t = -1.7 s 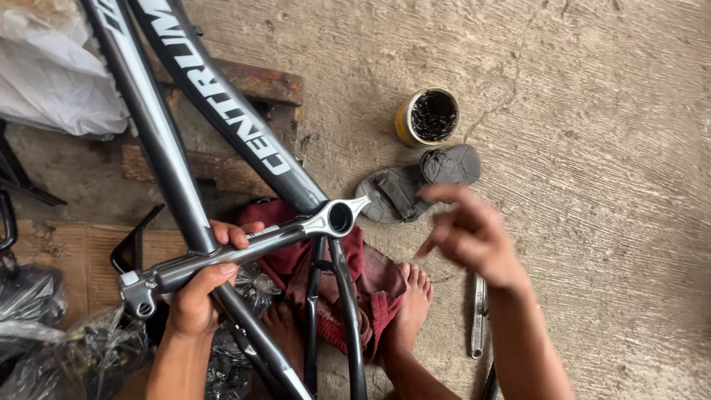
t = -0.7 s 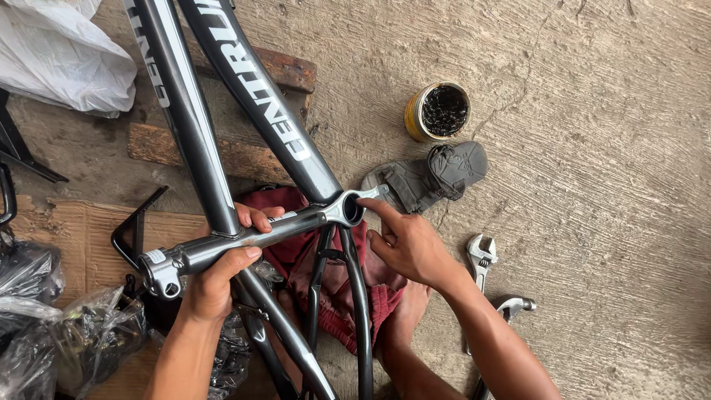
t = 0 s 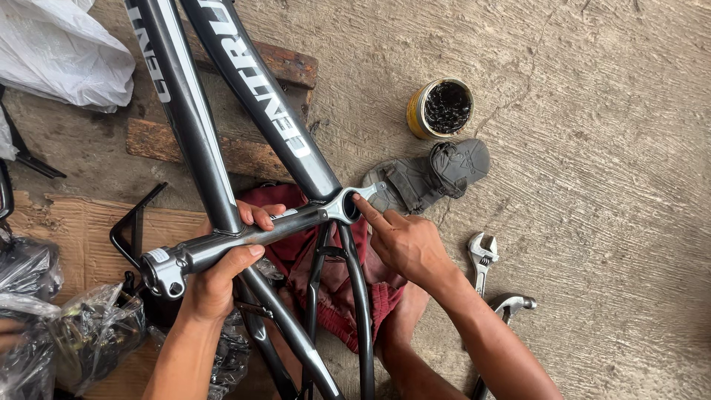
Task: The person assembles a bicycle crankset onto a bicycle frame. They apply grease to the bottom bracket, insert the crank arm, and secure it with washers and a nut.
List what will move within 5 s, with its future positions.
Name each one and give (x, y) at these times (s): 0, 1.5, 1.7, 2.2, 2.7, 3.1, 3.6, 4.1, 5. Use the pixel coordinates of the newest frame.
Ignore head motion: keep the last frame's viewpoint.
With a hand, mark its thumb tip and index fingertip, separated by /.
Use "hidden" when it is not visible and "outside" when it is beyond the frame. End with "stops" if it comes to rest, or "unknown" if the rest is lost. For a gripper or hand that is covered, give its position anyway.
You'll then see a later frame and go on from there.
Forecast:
dark grey Centrum bicycle frame: (299, 149) (306, 152) (306, 152) (307, 151) (308, 151) (314, 152) (303, 156) (264, 161) (253, 162)
left hand: (255, 252)/(251, 220) (265, 251)/(260, 221) (264, 251)/(259, 220) (266, 252)/(262, 220) (270, 251)/(265, 220) (278, 254)/(271, 223) (261, 261)/(256, 228) (200, 279)/(201, 238) (195, 277)/(191, 242)
right hand: (376, 234)/(359, 195) (375, 249)/(364, 216) (376, 246)/(364, 219) (380, 236)/(364, 203) (378, 245)/(364, 209) (371, 257)/(364, 211) (429, 227)/(402, 196) (445, 161)/(459, 116) (426, 126)/(433, 106)

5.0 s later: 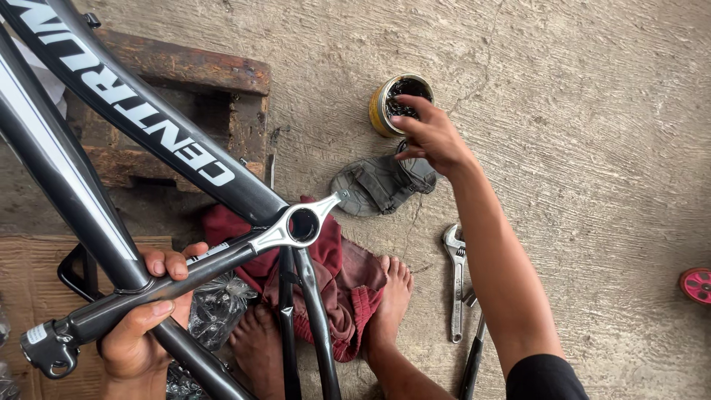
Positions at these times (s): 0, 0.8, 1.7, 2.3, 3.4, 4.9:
dark grey Centrum bicycle frame: (217, 174) (228, 173) (232, 172) (238, 171) (233, 169) (166, 165)
left hand: (165, 303)/(157, 267) (173, 303)/(167, 263) (180, 301)/(173, 262) (183, 302)/(177, 260) (191, 299)/(183, 259) (145, 275)/(137, 250)
right hand: (392, 121)/(397, 100) (348, 278)/(329, 230) (328, 282)/(312, 228) (354, 253)/(339, 214) (399, 247)/(385, 220) (396, 204)/(419, 162)

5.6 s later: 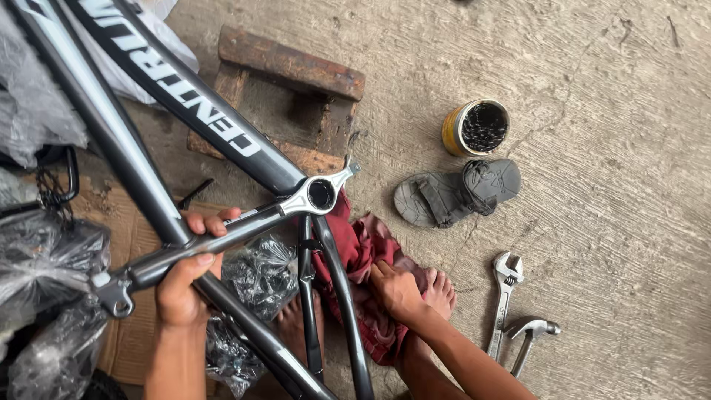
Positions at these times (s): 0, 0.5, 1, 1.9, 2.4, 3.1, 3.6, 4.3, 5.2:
dark grey Centrum bicycle frame: (246, 148) (278, 119) (341, 149) (360, 252) (341, 256) (327, 255) (325, 257) (336, 253) (338, 257)
red cloth: (364, 272) (357, 265) (318, 251) stops
left hand: (210, 261)/(203, 230) (216, 299)/(197, 269) (271, 286)/(275, 275) (350, 344)/(347, 328) (335, 347)/(335, 319) (327, 343)/(328, 316) (323, 336)/(330, 312) (335, 333)/(343, 310) (338, 340)/(346, 316)
right hand: (374, 284)/(374, 275) (369, 285)/(376, 273) (388, 307)/(393, 288) (463, 177)/(480, 141) (419, 155)/(442, 127) (442, 162)/(464, 141) (456, 185)/(474, 154) (367, 234)/(360, 201) (377, 244)/(368, 217)

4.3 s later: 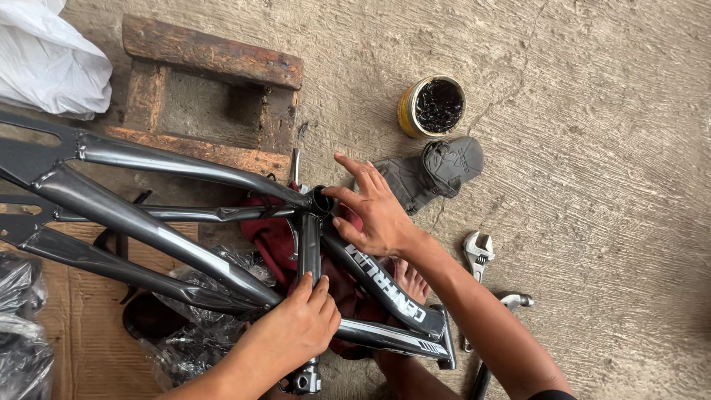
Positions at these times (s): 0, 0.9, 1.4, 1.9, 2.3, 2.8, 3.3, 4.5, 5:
dark grey Centrum bicycle frame: (309, 247) (312, 250) (313, 248) (315, 249) (314, 251) (299, 260) (295, 270) (217, 159) (201, 133)
left hand: (317, 327)/(323, 303) (321, 333)/(326, 308) (323, 331)/(328, 306) (324, 333)/(332, 306) (324, 335)/(330, 309) (301, 345)/(313, 315) (304, 356)/(314, 322) (150, 279)/(139, 260) (134, 258)/(120, 238)
right hand: (337, 224)/(327, 191) (349, 233)/(337, 206) (347, 227)/(326, 195) (344, 240)/(334, 207) (397, 200)/(365, 183) (442, 160)/(451, 120) (368, 254)/(359, 221) (429, 126)/(452, 83) (436, 159)/(455, 110)

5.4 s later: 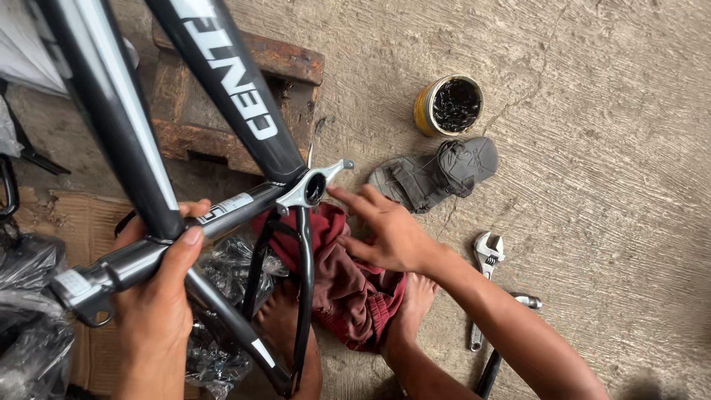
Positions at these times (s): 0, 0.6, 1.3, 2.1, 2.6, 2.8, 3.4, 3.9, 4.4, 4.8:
dark grey Centrum bicycle frame: (261, 128) (278, 131) (279, 133) (272, 138) (153, 118) outside outside outside (17, 309) (110, 289)
red cloth: (339, 278) (339, 278) (339, 278) (339, 278) (336, 234) (351, 239) (372, 260) stops
left hand: (195, 232)/(179, 209) (218, 234)/(202, 213) (219, 237)/(202, 213) (218, 244)/(202, 221) (125, 262)/(89, 247) (33, 341)/outside outside (78, 336)/outside (172, 348)/(133, 345) (268, 304)/(254, 286)
right hand: (347, 242)/(336, 187) (337, 242)/(326, 192) (329, 252)/(332, 189) (388, 247)/(376, 202) (351, 258)/(349, 247) (367, 247)/(368, 232) (431, 152)/(444, 150) (395, 159)/(383, 118) (277, 199)/(262, 169) (547, 251)/(568, 220)

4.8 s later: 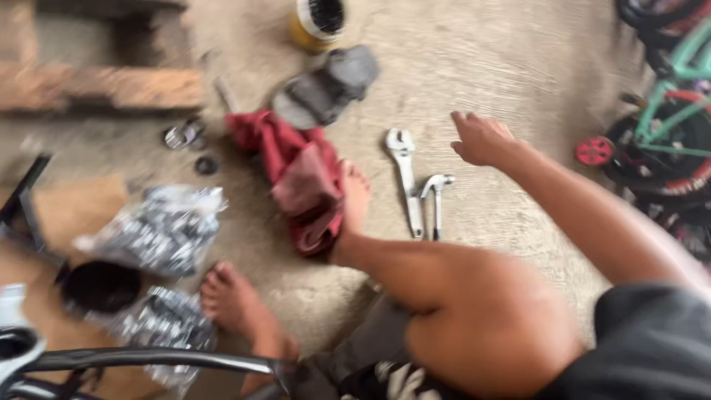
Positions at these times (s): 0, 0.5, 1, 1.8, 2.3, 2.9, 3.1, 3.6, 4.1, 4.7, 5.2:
dark grey Centrum bicycle frame: (17, 356) outside (65, 301) (62, 330) (81, 311) (133, 212) (121, 258) (133, 305) (144, 292) (102, 240) (144, 221)
red cloth: (300, 178) (300, 178) (306, 179) (387, 100) stops
black one-piece crank with chainring: outside outside outside outside outside outside outside outside outside (282, 84) (334, 169)
left hand: (224, 300)/(201, 288) outside outside (257, 265)/(238, 240) (226, 302)/(187, 279) (260, 273)/(212, 262) (254, 301)/(208, 302) (235, 356)/(185, 362) (241, 347)/(191, 356) (230, 313)/(178, 313) (255, 306)/(211, 295)
right hand: (447, 149)/(452, 120) (404, 237)/(415, 209) (338, 189)/(335, 145) (421, 160)/(410, 141) (371, 164)/(349, 143) (382, 108)/(372, 98) (245, 95)/(236, 81) outside outside (318, 83)/(322, 90) (358, 173)/(365, 171)

